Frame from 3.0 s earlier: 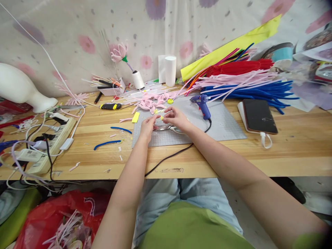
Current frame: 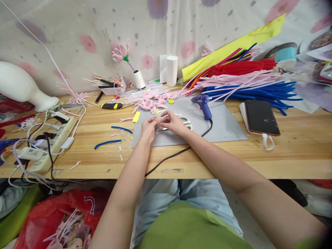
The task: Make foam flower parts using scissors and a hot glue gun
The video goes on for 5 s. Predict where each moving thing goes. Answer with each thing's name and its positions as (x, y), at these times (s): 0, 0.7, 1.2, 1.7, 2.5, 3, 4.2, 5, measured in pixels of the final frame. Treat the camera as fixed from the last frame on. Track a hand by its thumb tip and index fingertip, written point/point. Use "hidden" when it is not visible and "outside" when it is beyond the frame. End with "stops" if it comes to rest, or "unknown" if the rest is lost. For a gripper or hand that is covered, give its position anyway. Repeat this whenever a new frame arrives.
small yellow foam stamen on stem: (158, 120) (158, 119) (160, 118) (161, 119) stops
left hand: (162, 117)/(158, 118) (161, 116)/(158, 118) (162, 116)/(161, 118) (161, 118)/(162, 118) (165, 122)/(166, 122) (167, 122)/(166, 121) (166, 119)/(164, 121) (164, 118)/(163, 121)
right hand: (159, 125)/(162, 117) (159, 124)/(162, 116) (159, 123)/(162, 117) (161, 121)/(164, 116) (163, 119)/(166, 113) stops

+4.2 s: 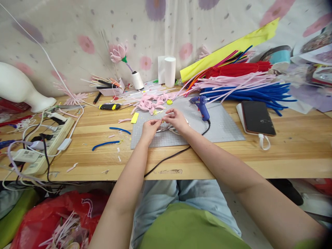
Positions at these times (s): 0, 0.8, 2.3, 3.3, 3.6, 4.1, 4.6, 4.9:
blue hot glue gun: (202, 106) (202, 106) (201, 104) (177, 116) (177, 116) (177, 116) (188, 107) (202, 101)
left hand: (164, 120)/(162, 122) (162, 119)/(161, 121) (158, 119)/(158, 119) stops
right hand: (161, 118)/(166, 113) (161, 119)/(167, 114) (194, 110)/(200, 110) (172, 124)/(172, 120) (172, 123)/(172, 121) (171, 123)/(171, 120) (180, 114)/(181, 113) (194, 105)/(199, 108)

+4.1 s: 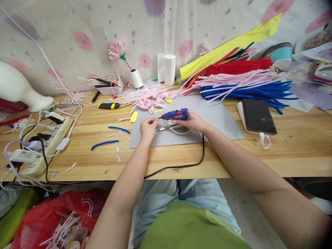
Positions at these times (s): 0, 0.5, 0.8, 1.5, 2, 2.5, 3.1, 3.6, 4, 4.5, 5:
blue hot glue gun: (177, 115) (189, 106) (202, 99) (201, 103) stops
small yellow foam stamen on stem: (157, 118) (157, 118) (157, 117) (163, 119) (167, 114) (167, 115) (165, 116) (155, 112) (154, 113) (153, 114) (159, 118)
left hand: (157, 120)/(158, 120) (157, 118)/(157, 118) (157, 117)/(157, 118) (162, 119)/(163, 119) (152, 115)/(151, 114) (174, 120)/(168, 113) (164, 114)/(164, 114) (156, 113)/(155, 115) (156, 113)/(154, 116) (153, 113)/(151, 116) (161, 117)/(160, 116)
right hand: (171, 123)/(171, 119) (180, 112)/(181, 112) (194, 103)/(199, 106) (164, 120)/(168, 115) (168, 115)/(174, 114) (169, 114)/(174, 113) (167, 118)/(171, 116) (179, 111)/(184, 110) (179, 113)/(183, 112) (176, 121)/(176, 120) (164, 121)/(164, 120)

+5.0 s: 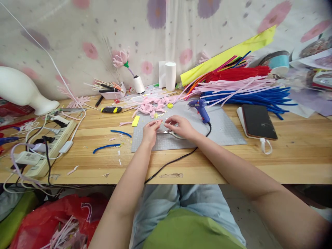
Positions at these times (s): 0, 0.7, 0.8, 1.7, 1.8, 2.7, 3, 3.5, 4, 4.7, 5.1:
white-handled scissors: (172, 132) (172, 132) (172, 132) (172, 132) (172, 132) (176, 122) (173, 123) (171, 124) (170, 125) (170, 125) (175, 122)
small yellow foam stamen on stem: (160, 122) (162, 122) (161, 122) (166, 121) (165, 122) (146, 121) (149, 121) (154, 119) (153, 120) (154, 120) (151, 119)
left hand: (162, 121)/(161, 120) (164, 119)/(162, 122) (162, 118)/(160, 123) (167, 120)/(165, 123) (166, 120)/(164, 123) (148, 117)/(145, 121) (146, 118)/(148, 120) (151, 119)/(152, 121) (152, 121)/(152, 121) (153, 121)/(152, 122) (150, 118)/(152, 123)
right hand: (165, 125)/(166, 124) (166, 125)/(166, 127) (167, 124)/(167, 127) (165, 124)/(166, 126) (165, 124)/(165, 126) (181, 127)/(178, 122) (173, 127)/(176, 121) (170, 129)/(175, 123) (171, 128)/(175, 124) (170, 128)/(174, 124) (174, 125)/(179, 122)

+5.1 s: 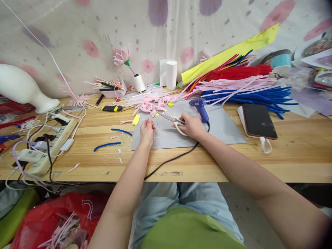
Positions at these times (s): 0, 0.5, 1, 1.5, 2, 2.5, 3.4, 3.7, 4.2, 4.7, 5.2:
white-handled scissors: (175, 121) (176, 126) (174, 129) stops
small yellow foam stamen on stem: (151, 118) (148, 119) (153, 119) (157, 114) stops
small yellow foam stamen on stem: hidden hidden hidden hidden hidden (151, 104) (150, 108) (153, 114) (159, 121) (164, 123) (168, 122)
left hand: (150, 117)/(152, 122) (147, 115)/(148, 118) (154, 117)/(154, 119) (156, 113)/(155, 113) (160, 116)/(156, 114) (150, 103)/(152, 108) (159, 113)/(153, 105) (161, 116)/(156, 112) (166, 121)/(158, 117) (171, 124)/(163, 118) (171, 123)/(169, 123)
right hand: (175, 124)/(180, 121) (180, 132)/(179, 124) (181, 132)/(177, 126) (187, 117)/(186, 114) (185, 119)/(184, 116) (184, 119)/(183, 117) (184, 119)/(183, 117) (181, 122)/(179, 120) (177, 122)/(176, 119) (173, 123)/(172, 125) (174, 122)/(172, 124)

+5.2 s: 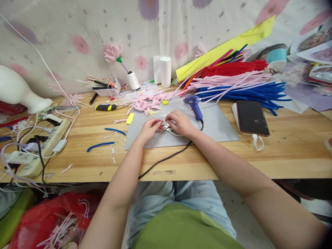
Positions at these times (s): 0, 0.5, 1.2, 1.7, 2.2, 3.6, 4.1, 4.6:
white-handled scissors: (169, 128) (169, 128) (172, 126) (169, 121) stops
small yellow foam stamen on stem: (162, 121) (160, 120) (146, 117) (149, 118) stops
left hand: (164, 122)/(163, 122) (163, 121)/(161, 122) (149, 115)/(147, 117) (151, 117)/(149, 119) (152, 118)/(150, 119) stops
right hand: (167, 121)/(166, 123) (168, 120)/(166, 120) (178, 130)/(175, 125) (168, 128)/(173, 123) (167, 128)/(174, 123) (169, 127)/(176, 123) stops

